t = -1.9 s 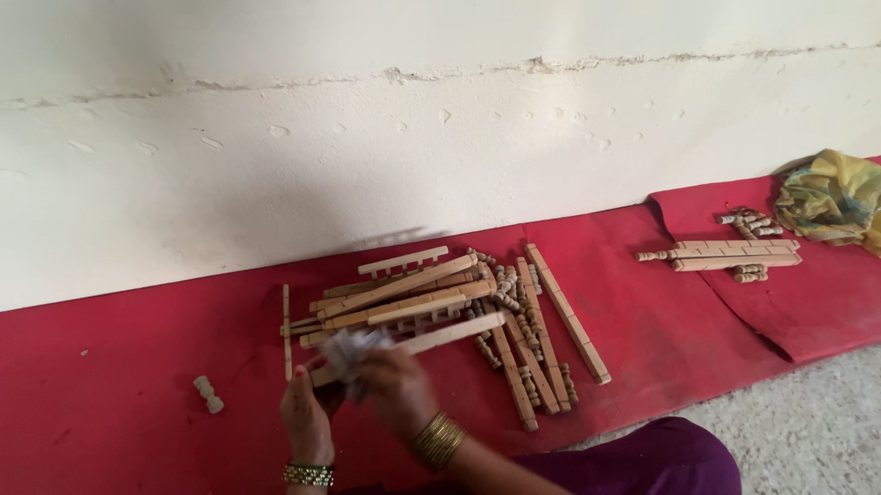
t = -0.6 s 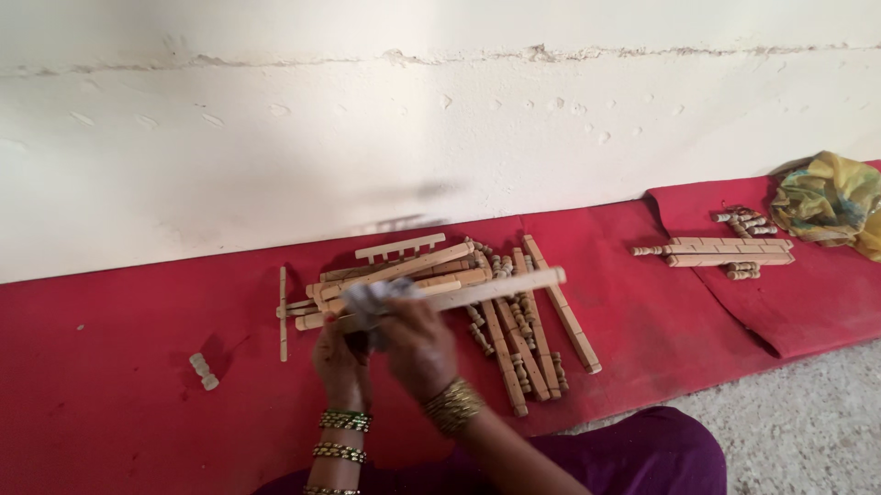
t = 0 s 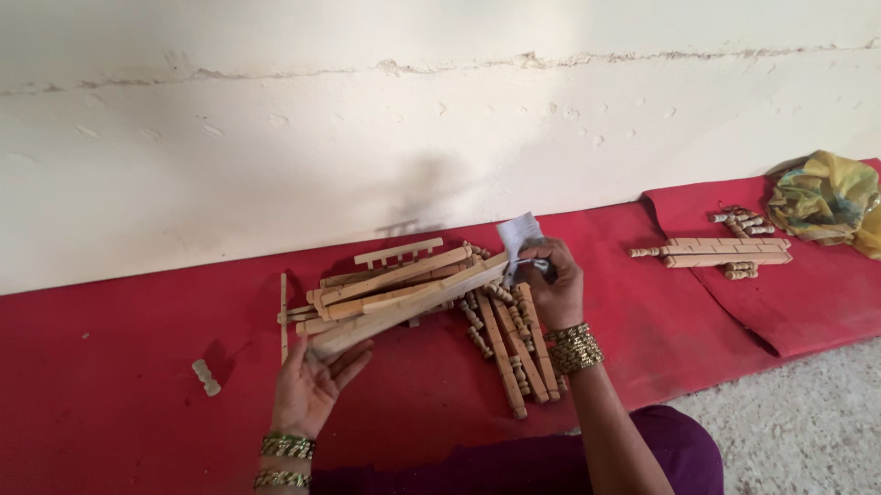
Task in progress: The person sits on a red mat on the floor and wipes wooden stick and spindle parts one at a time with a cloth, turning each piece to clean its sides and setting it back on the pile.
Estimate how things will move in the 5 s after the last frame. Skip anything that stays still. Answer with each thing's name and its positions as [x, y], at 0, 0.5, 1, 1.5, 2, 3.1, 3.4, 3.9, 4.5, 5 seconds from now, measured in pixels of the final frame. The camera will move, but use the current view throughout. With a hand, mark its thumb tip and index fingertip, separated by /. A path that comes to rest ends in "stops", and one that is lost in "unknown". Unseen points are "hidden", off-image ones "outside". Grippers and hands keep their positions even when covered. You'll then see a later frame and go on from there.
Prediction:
grey-white cloth: [519, 241] [378, 320] [417, 292] [388, 328] [378, 331] [360, 338] [447, 274] [403, 304] [347, 360] [398, 322]
pale grooved wooden stick: [410, 305] [423, 305] [393, 309] [399, 321] [390, 316] [416, 308] [397, 304] [413, 300] [438, 323] [408, 314]
left hand: [301, 332]/[331, 337] [307, 346]/[329, 336] [276, 360]/[305, 350] [285, 370]/[314, 359] [272, 370]/[302, 358] [300, 346]/[321, 345] [287, 342]/[317, 339] [299, 342]/[323, 341] [313, 351]/[335, 349] [302, 349]/[325, 345]
right hand: [519, 264]/[519, 255] [401, 341]/[399, 334] [430, 287]/[420, 280] [396, 332]/[386, 325] [384, 335]/[375, 327] [374, 342]/[359, 326] [428, 292]/[431, 271] [399, 310]/[393, 298] [357, 368]/[354, 354] [386, 334]/[389, 318]

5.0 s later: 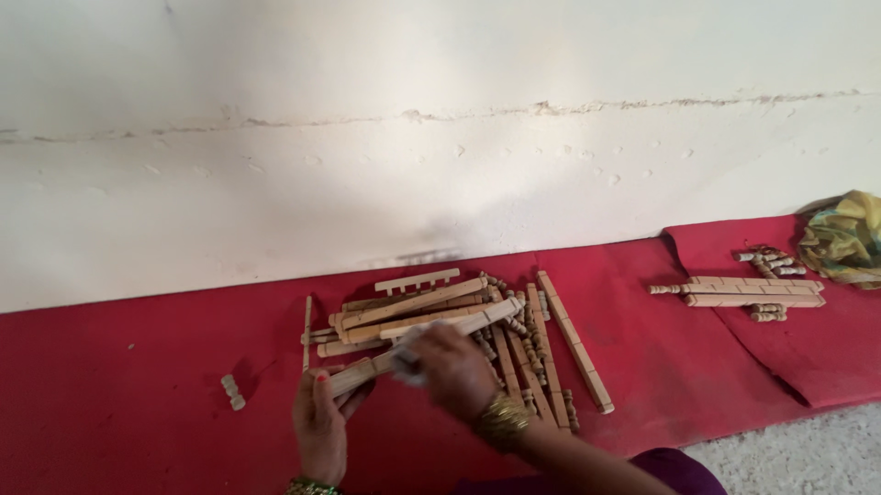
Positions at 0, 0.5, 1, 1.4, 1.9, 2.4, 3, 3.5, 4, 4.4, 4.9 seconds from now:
grey-white cloth: [410, 355] [455, 333] [377, 390] [457, 328] [438, 343] [384, 360] [384, 342] [427, 321] [507, 299] [384, 341] [471, 305]
pale grooved wooden stick: [421, 346] [403, 355] [454, 363] [409, 354] [417, 349] [452, 345] [450, 330] [430, 322] [421, 325] [445, 324] [425, 335]
left hand: [320, 375]/[342, 373] [291, 383]/[319, 383] [337, 380]/[360, 380] [295, 386]/[321, 386] [305, 384]/[332, 383] [328, 355]/[349, 360] [326, 342]/[349, 331] [322, 346]/[345, 336] [316, 345]/[340, 336] [334, 353]/[353, 343] [317, 365]/[344, 354]
right hand: [398, 365]/[402, 350] [449, 335]/[448, 329] [383, 392]/[382, 393] [443, 331]/[448, 323] [455, 354]/[428, 348] [418, 360]/[405, 355] [409, 353]/[393, 346] [441, 322]/[425, 321] [494, 309]/[488, 301] [388, 366]/[381, 350] [459, 321]/[450, 313]

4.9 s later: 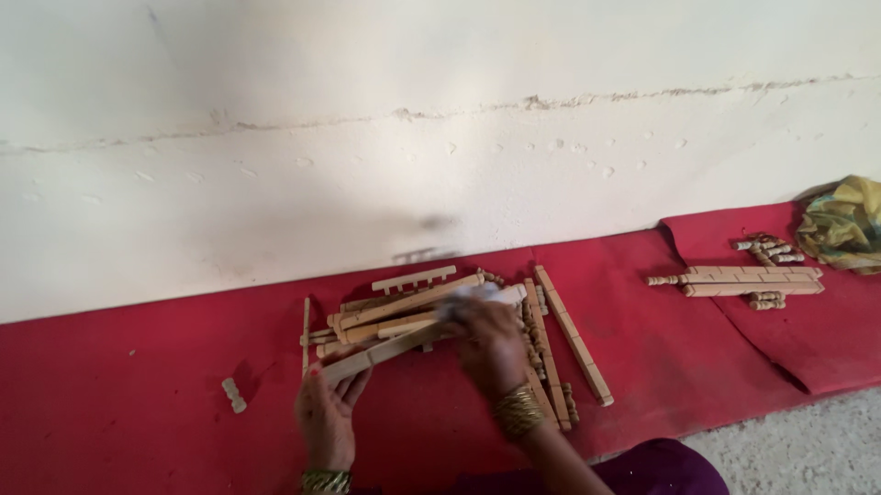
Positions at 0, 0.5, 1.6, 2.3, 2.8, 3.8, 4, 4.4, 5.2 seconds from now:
grey-white cloth: [465, 302] [452, 325] [390, 343] [433, 329] [502, 304] [478, 309] [385, 345] [502, 301] [498, 297]
pale grooved wooden stick: [421, 334] [417, 345] [433, 334] [436, 332] [412, 336] [427, 330] [446, 335] [411, 336] [403, 336]
left hand: [314, 367]/[341, 356] [307, 368]/[333, 356] [324, 361]/[347, 347] [336, 358]/[357, 345] [303, 364]/[328, 350] [319, 361]/[339, 348] [334, 362]/[351, 349] [299, 366]/[322, 353] [296, 366]/[319, 354]
right hand: [455, 319]/[445, 311] [453, 331]/[444, 328] [395, 345]/[389, 327] [429, 341]/[419, 336] [491, 318]/[486, 308] [461, 316]/[456, 308] [371, 364]/[362, 347] [486, 315]/[482, 305] [476, 316]/[474, 315]

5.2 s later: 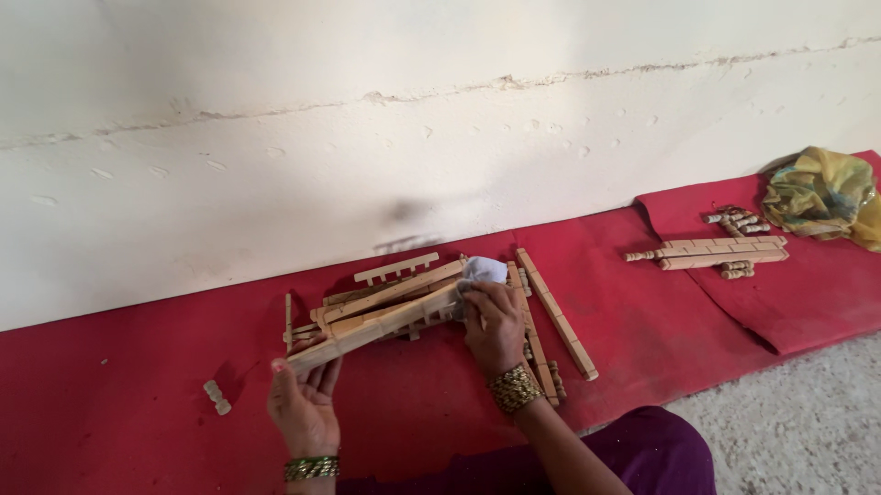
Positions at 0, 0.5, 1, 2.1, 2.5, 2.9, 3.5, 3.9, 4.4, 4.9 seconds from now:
grey-white cloth: [480, 279] [360, 332] [417, 310] [495, 280] [378, 329] [447, 318] [354, 352] [474, 293] [406, 320] [336, 342]
pale grooved wooden stick: [388, 325] [426, 315] [419, 318] [391, 324] [408, 317] [397, 331] [422, 333] [399, 323] [404, 317] [425, 321]
left hand: [280, 362]/[303, 348] [309, 361]/[326, 349] [313, 357]/[333, 344] [273, 361]/[297, 352] [304, 358]/[317, 342] [289, 367]/[305, 351] [316, 360]/[331, 343] [288, 361]/[305, 348] [291, 355]/[308, 339] [317, 356]/[332, 341]
right hand: [460, 300]/[457, 299] [350, 365]/[340, 356] [404, 327]/[399, 319] [500, 283]/[503, 272] [391, 334]/[375, 325] [448, 308]/[442, 309] [371, 363]/[358, 353] [471, 293]/[474, 298] [420, 324]/[409, 315] [354, 362]/[344, 348]

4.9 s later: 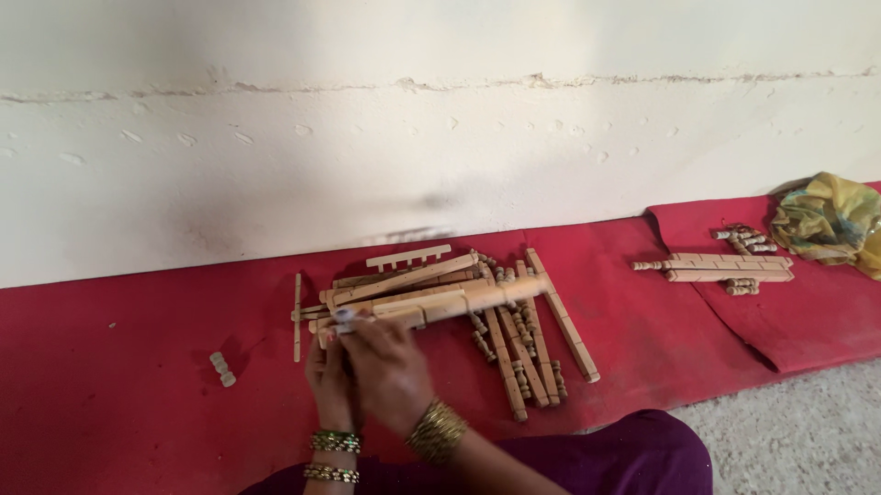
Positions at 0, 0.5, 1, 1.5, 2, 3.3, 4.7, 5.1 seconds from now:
grey-white cloth: [350, 322] [502, 278] [501, 277] [418, 308] [478, 299] [415, 316] [484, 291] [411, 320]
pale grooved wooden stick: [436, 309] [399, 312] [399, 312] [397, 311] [389, 317] [407, 315] [415, 303] [425, 305]
left hand: [328, 334]/[343, 321] [300, 337]/[317, 321] [294, 339]/[311, 333] [290, 349]/[302, 338] [288, 347]/[303, 331] [298, 341]/[315, 325] [330, 321]/[338, 308] [324, 325]/[331, 313]
right hand: [366, 342]/[357, 328] [510, 274]/[506, 269] [504, 277]/[513, 266] [432, 306]/[427, 272] [473, 292]/[468, 294] [433, 316]/[421, 306] [483, 281]/[485, 280] [424, 310]/[415, 314]

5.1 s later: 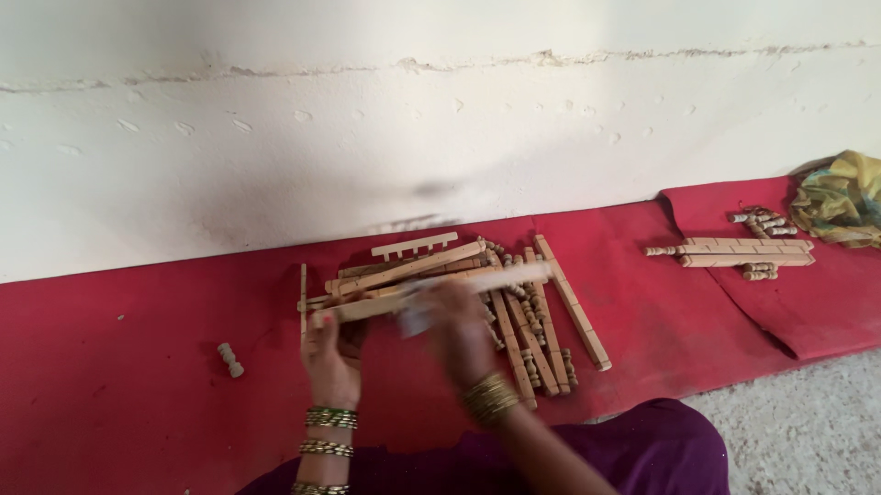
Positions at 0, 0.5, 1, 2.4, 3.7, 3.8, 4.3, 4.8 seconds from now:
grey-white cloth: [417, 309] [426, 296] [444, 292] [545, 312] [454, 311] [453, 310] [514, 254] [373, 328]
pale grooved wooden stick: [431, 294] [431, 294] [440, 290] [591, 304] stops
brown grooved wooden stick: [546, 320] [546, 320] [546, 320] [546, 305] [437, 315] [436, 314] [425, 312] [447, 295]
left hand: [329, 315]/[336, 303] [334, 315]/[340, 301] [340, 303]/[349, 289] [357, 314]/[373, 298] [334, 312]/[366, 316] [341, 313]/[370, 314] [341, 329]/[364, 327] [346, 333]/[361, 334]
right hand: [430, 299]/[421, 303] [439, 285]/[430, 284] [457, 294]/[446, 274] [537, 335]/[551, 306] [463, 326]/[449, 306] [463, 325]/[449, 304] [512, 269]/[521, 256] [413, 344]/[390, 331]

